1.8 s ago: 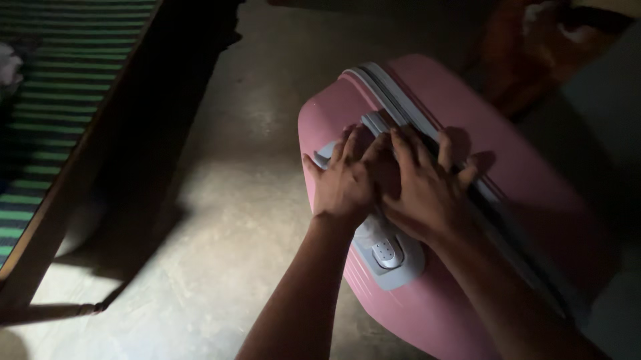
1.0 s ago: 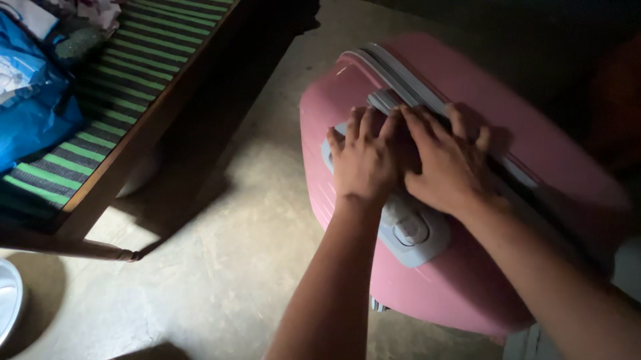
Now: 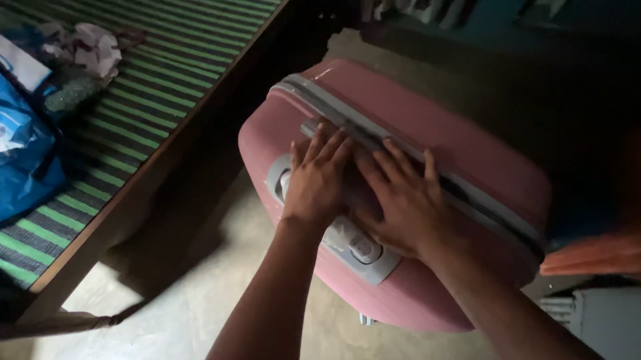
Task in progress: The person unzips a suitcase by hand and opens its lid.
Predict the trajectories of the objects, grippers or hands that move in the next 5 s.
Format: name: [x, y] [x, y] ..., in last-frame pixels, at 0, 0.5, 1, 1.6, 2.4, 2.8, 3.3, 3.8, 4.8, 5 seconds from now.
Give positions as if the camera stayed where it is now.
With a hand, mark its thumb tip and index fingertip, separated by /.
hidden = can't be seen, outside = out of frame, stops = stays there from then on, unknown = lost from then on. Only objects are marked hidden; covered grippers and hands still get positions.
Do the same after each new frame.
pink hard-shell suitcase: [396, 192] [392, 121] [376, 81] [355, 52] [317, 29] [320, 17] [315, 9] [301, 1] outside outside
left hand: [343, 180]/[351, 139] [343, 96]/[350, 72] [324, 61]/[332, 36] [303, 34]/[313, 17] [281, 4]/outside [285, 3]/outside outside outside outside outside
right hand: [353, 212]/[364, 155] [344, 131]/[359, 78] [330, 89]/[342, 41] [300, 58]/[317, 15] [275, 18]/outside [273, 11]/outside outside outside outside outside

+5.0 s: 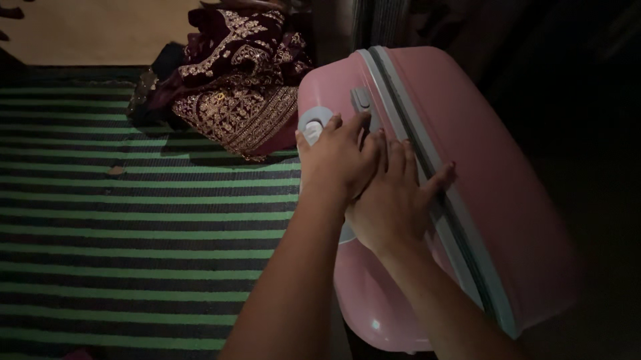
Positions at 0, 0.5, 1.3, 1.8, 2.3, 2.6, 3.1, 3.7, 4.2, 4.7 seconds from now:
pink hard-shell suitcase: [433, 198] [414, 182] [400, 170] [391, 174] [381, 179] [383, 176] [363, 167] [332, 162] [308, 163] [299, 165]
left hand: [373, 134]/[362, 112] [370, 122]/[356, 100] [368, 122]/[342, 87] [359, 126]/[333, 101] [349, 91]/[348, 115] [366, 124]/[344, 87] [319, 121]/[319, 98] [273, 129]/[279, 113] [254, 138]/[263, 121] [229, 151]/[247, 133]
right hand: [338, 187]/[382, 128] [354, 166]/[374, 120] [346, 152]/[360, 145] [364, 141]/[366, 151] [351, 159]/[364, 143] [358, 172]/[374, 128] [314, 167]/[330, 126] [297, 167]/[326, 117] [322, 156]/[349, 106] [289, 167]/[317, 120]

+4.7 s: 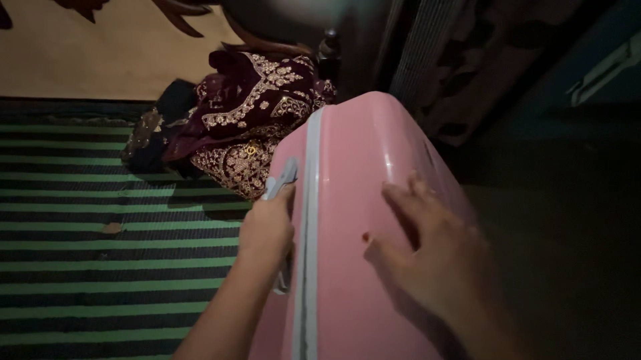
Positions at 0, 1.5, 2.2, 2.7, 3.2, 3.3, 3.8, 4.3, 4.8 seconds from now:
pink hard-shell suitcase: [366, 235] [371, 283] [370, 289] [420, 272] [424, 296] [427, 300] [421, 299] [414, 292] [425, 300]
left hand: [274, 211]/[289, 188] [210, 266]/[222, 247] [193, 280]/[202, 264] [283, 276]/[247, 231] [278, 261]/[252, 201] [280, 263]/[255, 203] [239, 321]/[231, 290] [205, 347]/[203, 309] [199, 325]/[199, 290]
right hand: [374, 249]/[396, 191] [209, 336]/[215, 284] [185, 348]/[199, 281] [214, 343]/[242, 287] [266, 346]/[272, 286] [263, 352]/[267, 282] [253, 340]/[249, 291] outside/[232, 328] outside

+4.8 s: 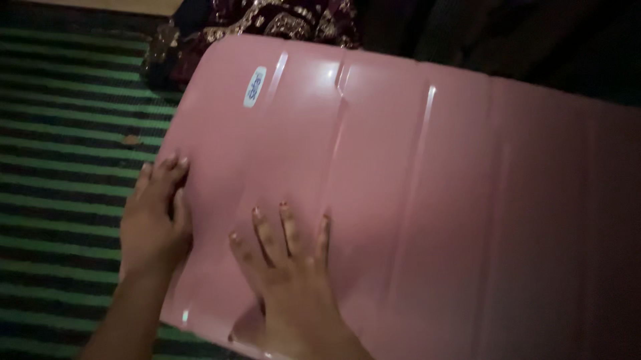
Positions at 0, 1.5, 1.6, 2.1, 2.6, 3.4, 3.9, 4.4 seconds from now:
pink hard-shell suitcase: [401, 205] [385, 243] [372, 234] [367, 224] [354, 218] [316, 233] [327, 250] [366, 251]
left hand: [178, 191]/[180, 161] [222, 242]/[218, 205] [216, 239]/[208, 200] [192, 220]/[200, 191] [168, 204]/[173, 171] [210, 247]/[197, 199] [358, 277]/[358, 232] [356, 279]/[361, 227]
right hand: [235, 323]/[232, 230] outside/[232, 293] outside/[232, 318] outside/[217, 309] outside/[187, 298] outside/[305, 306] outside/[329, 359] [458, 357]/[514, 301]

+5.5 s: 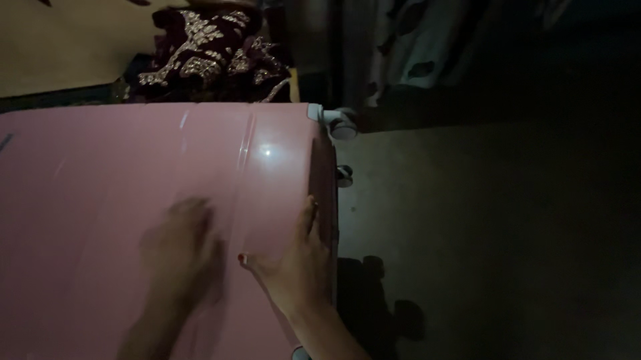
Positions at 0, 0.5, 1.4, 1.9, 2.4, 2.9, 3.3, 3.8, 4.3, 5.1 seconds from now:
pink hard-shell suitcase: [155, 230] [139, 220] [106, 233] [106, 235] [99, 241] [98, 244] [106, 247] [99, 278] [106, 269] [72, 313]
left hand: [214, 235]/[201, 204] [205, 226]/[188, 192] [192, 199]/[183, 173] [187, 214]/[178, 186] [184, 226]/[175, 197] [200, 302]/[191, 257] [223, 359]/[200, 261] outside/[191, 288] [213, 356]/[166, 256] [203, 303]/[172, 241]
right hand: [242, 259]/[317, 193] [203, 241]/[278, 182] [212, 355]/[237, 217] outside/[215, 253] outside/[217, 247] [234, 357]/[225, 254] [234, 359]/[223, 259] outside/[217, 288] outside/[191, 249] [193, 349]/[170, 332]

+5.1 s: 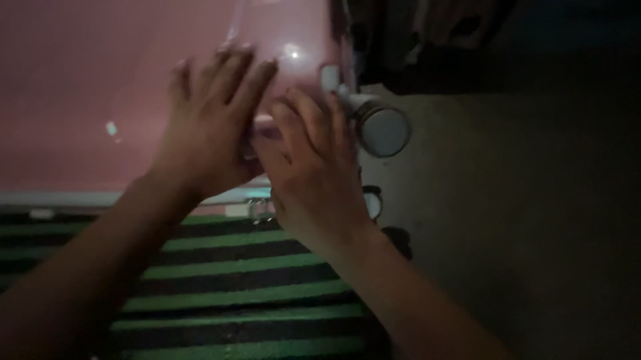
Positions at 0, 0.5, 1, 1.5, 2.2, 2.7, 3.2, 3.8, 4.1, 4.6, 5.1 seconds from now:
pink hard-shell suitcase: [165, 95] [117, 135] [134, 114] [154, 96] [189, 85] [220, 91] [217, 118] [216, 125] [214, 126] [213, 124] [204, 131]
left hand: [273, 153]/[266, 65] [207, 168]/[224, 107] [182, 274]/[215, 227] [217, 247]/[216, 230] [253, 226]/[249, 203] [246, 248]/[239, 212] [273, 284]/[267, 222] [275, 299]/[266, 239] [282, 301]/[267, 242] [293, 309]/[281, 245] [282, 314]/[266, 256]
right hand: [272, 174]/[261, 139] [222, 234]/[238, 234] [242, 230]/[249, 224] [236, 229]/[242, 230] [287, 221]/[291, 226] [295, 232]/[298, 235] [307, 259]/[307, 259] [320, 266]/[322, 259] [322, 267]/[323, 259] [312, 263]/[316, 267] [322, 269]/[324, 266]

